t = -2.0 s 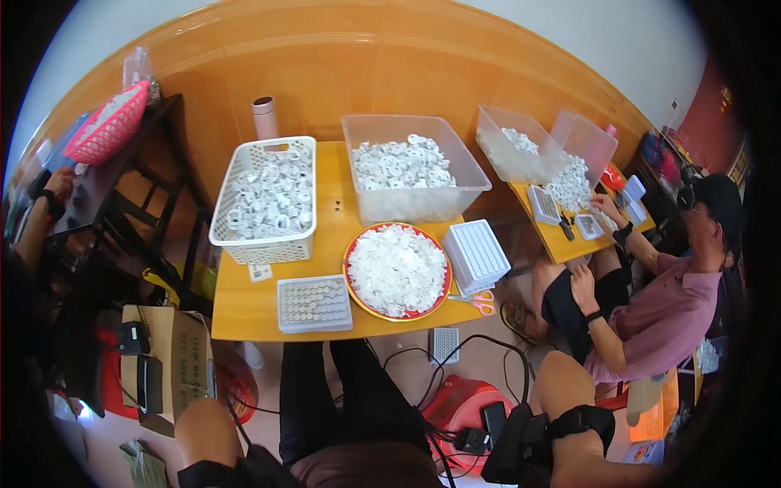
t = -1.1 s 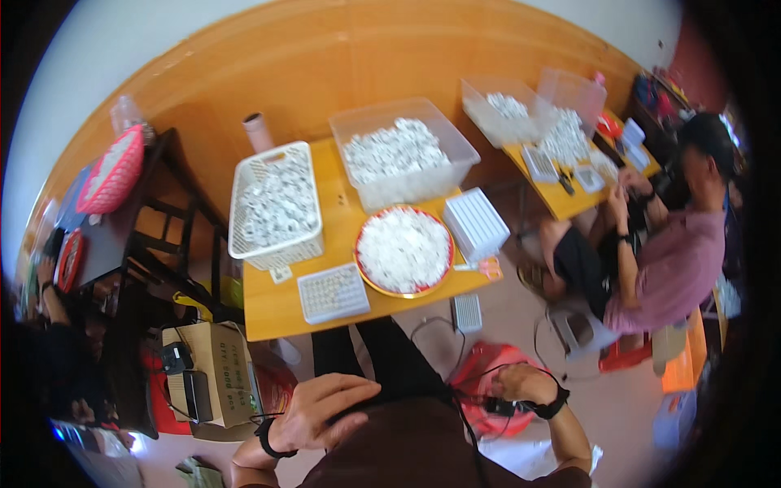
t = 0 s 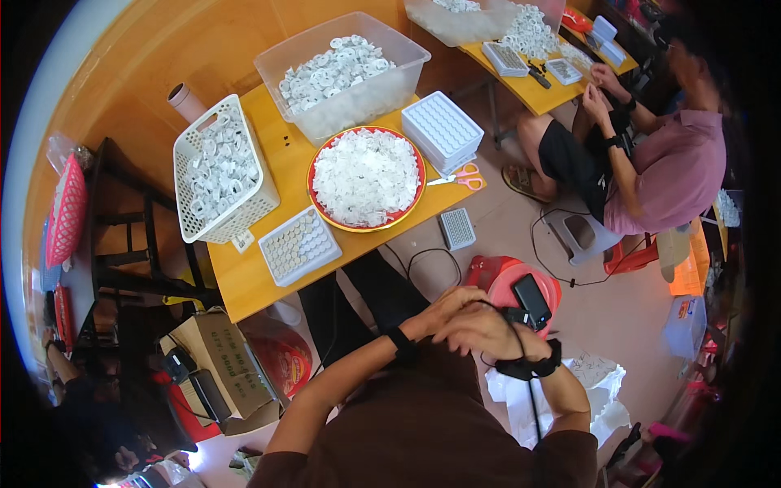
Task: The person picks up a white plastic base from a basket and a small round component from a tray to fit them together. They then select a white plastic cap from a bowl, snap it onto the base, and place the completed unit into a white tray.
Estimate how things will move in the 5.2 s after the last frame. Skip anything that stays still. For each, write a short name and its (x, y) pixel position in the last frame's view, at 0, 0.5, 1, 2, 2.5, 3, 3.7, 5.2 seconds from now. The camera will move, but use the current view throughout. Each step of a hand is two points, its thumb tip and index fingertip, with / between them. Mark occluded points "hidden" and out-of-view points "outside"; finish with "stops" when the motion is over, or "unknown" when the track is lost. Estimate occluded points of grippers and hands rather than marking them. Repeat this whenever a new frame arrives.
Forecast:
left hand: (483, 315)/(489, 305) (487, 300)/(499, 295) (476, 329)/(485, 321) (455, 376)/(481, 362) (387, 366)/(410, 332) (459, 391)/(503, 376) (510, 383)/(522, 375) (557, 400)/(569, 395)
right hand: (455, 340)/(442, 337) (528, 295)/(525, 291) (531, 305)/(528, 283) (527, 296)/(530, 274) (476, 201)/(466, 185) (471, 206)/(465, 196) (482, 228)/(476, 221) (354, 330)/(353, 320)

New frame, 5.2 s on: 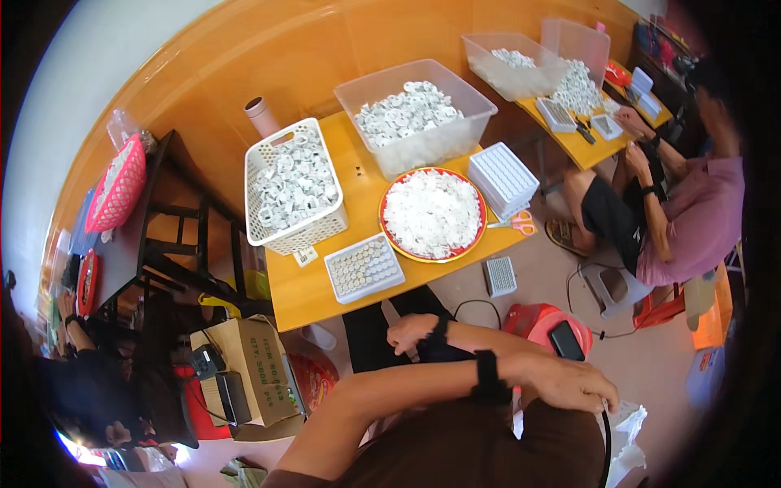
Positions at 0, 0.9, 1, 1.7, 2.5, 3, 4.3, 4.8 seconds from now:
right hand: (397, 354)/(397, 345) (471, 288)/(445, 245) (478, 275)/(457, 214) outside (466, 252)/(466, 242) (526, 370)/(526, 353) (510, 367)/(513, 348) (417, 273)/(419, 269)

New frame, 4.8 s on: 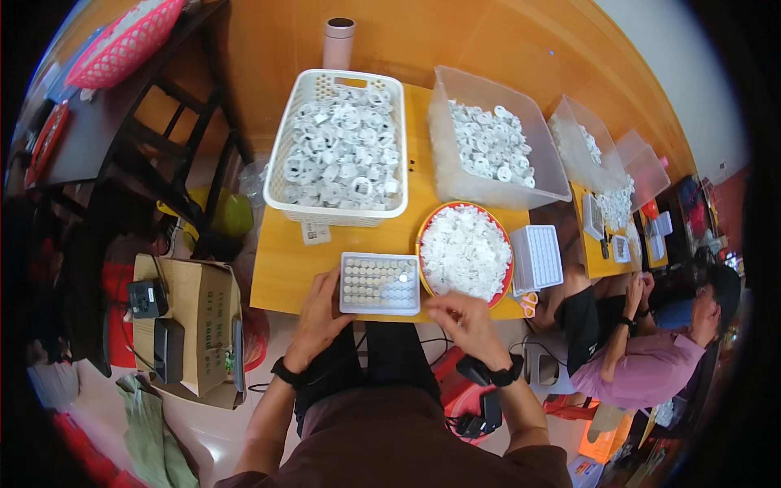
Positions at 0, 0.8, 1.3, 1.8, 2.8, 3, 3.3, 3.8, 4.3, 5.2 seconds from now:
white round plastic base: hidden hidden (344, 190) (342, 291) (391, 307) (390, 309) (392, 310) (383, 305) stops
silver button cell battery: hidden hidden hidden hidden hidden hidden hidden hidden (402, 273) (383, 308)
left hand: (352, 315)/(341, 264) (349, 185)/(356, 168) (346, 197)/(342, 189) (343, 289)/(336, 282) (378, 303)/(388, 291) (380, 306)/(391, 294) (383, 306)/(392, 295) (370, 304)/(380, 294) unknown
right hand: (430, 318)/(430, 312) (429, 249)/(428, 244) (414, 259)/(413, 252) (413, 266)/(410, 259) (402, 307)/(406, 303) (402, 309)/(404, 306) (403, 313)/(401, 307) (424, 303)/(424, 291) (405, 278)/(411, 274) (394, 310)/(394, 301)

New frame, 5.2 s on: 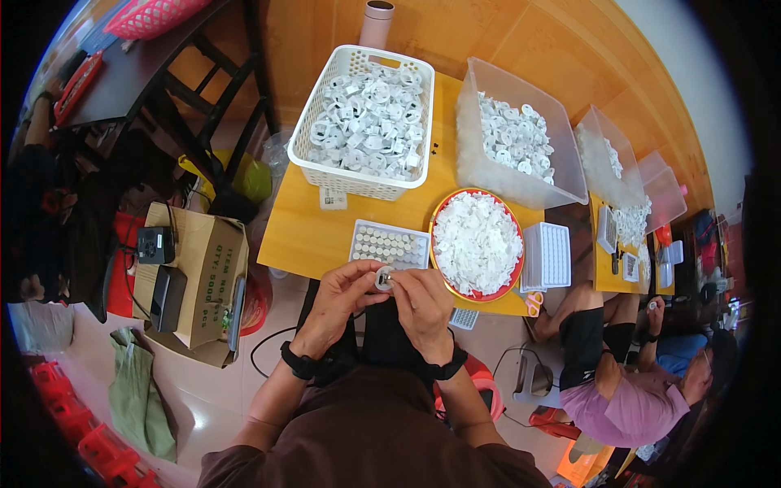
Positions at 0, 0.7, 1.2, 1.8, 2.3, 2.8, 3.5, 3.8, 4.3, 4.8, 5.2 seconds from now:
white round plastic base: (384, 279) (389, 286) (398, 283) (402, 291) (391, 295) (393, 292) (395, 298) (395, 298) (401, 304) stops
small white plastic cap: hidden hidden hidden hidden hidden hidden (473, 278) (464, 281) (410, 305) stops
left hand: (373, 276)/(384, 267) (381, 282)/(389, 273) (390, 279)/(399, 270) (397, 287)/(409, 281) (386, 294)/(395, 284) (385, 291)/(391, 280) (386, 294)/(394, 284) (386, 295)/(394, 285) (392, 299)/(403, 289) (394, 301)/(406, 290) (398, 300)/(409, 289)
right hand: (399, 282)/(400, 273) (400, 289)/(400, 282) (410, 287)/(410, 278) (407, 290)/(413, 283) (395, 294)/(401, 285) (471, 289)/(473, 286) (479, 279)/(477, 271) (470, 284)/(465, 273) (424, 308)/(419, 297) (414, 308)/(413, 298) (415, 307)/(417, 299)

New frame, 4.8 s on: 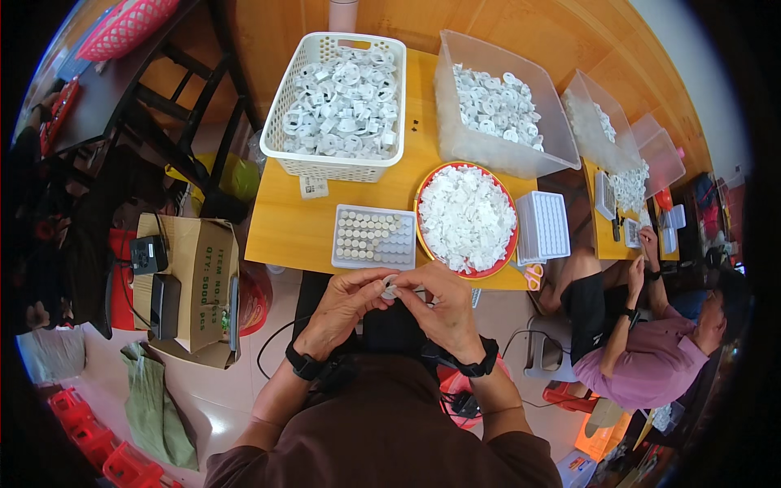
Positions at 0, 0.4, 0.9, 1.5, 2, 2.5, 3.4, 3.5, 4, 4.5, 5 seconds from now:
white round plastic base: (389, 289) (393, 289) (396, 283) (399, 287) (394, 281) (403, 287) (404, 284) (403, 282) (396, 277) (504, 167) hidden
left hand: (381, 284)/(394, 273) (386, 284)/(397, 272) (391, 281)/(398, 273) (398, 286)/(400, 279) (388, 278)/(391, 268) (391, 294)/(402, 274) (390, 291)/(402, 272) (391, 285)/(405, 267) (389, 275)/(394, 266) (377, 253)/(377, 227) (321, 165)/(324, 154)
right hand: (403, 290)/(400, 280) (403, 289)/(403, 281) (413, 284)/(416, 272) (404, 286)/(408, 283) (400, 284)/(404, 274) (405, 288)/(407, 274) (407, 287)/(410, 272) (408, 284)/(411, 269) (402, 283)/(406, 269) (506, 177)/(509, 169) (494, 173)/(494, 162)

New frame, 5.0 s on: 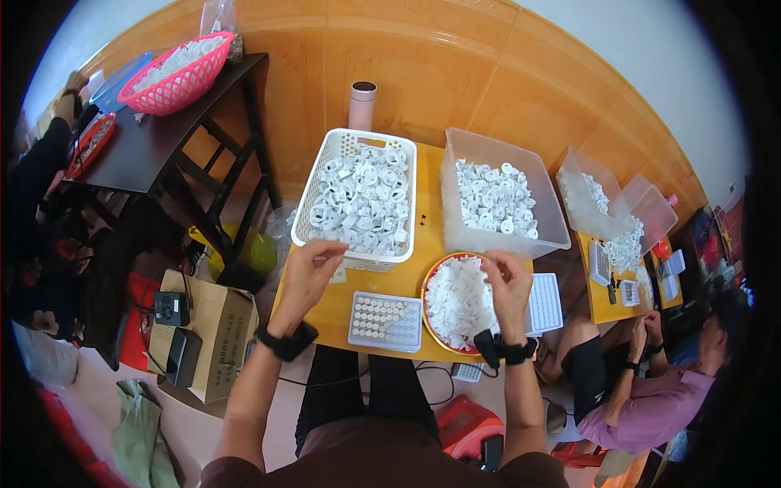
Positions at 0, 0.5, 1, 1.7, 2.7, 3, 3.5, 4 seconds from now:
white round plastic base: hidden hidden (385, 223) (373, 314) (362, 358) (359, 352) (370, 354) (373, 358)
silver button cell battery: hidden hidden hidden hidden hidden (386, 337) (376, 352) (373, 358)
left hand: (341, 258)/(344, 248) (396, 243)/(401, 229) (386, 229)/(386, 218) (357, 305)/(378, 300) (356, 359)/(364, 349) (348, 352)/(356, 341) (361, 355)/(368, 343) (365, 358)/(370, 346)
right hand: (489, 263)/(490, 254) (465, 318)/(464, 312) (461, 326)/(460, 320) (430, 333)/(429, 326) (401, 349)/(405, 338) (390, 343)/(392, 336) (382, 358)/(384, 348) (383, 365)/(378, 353)

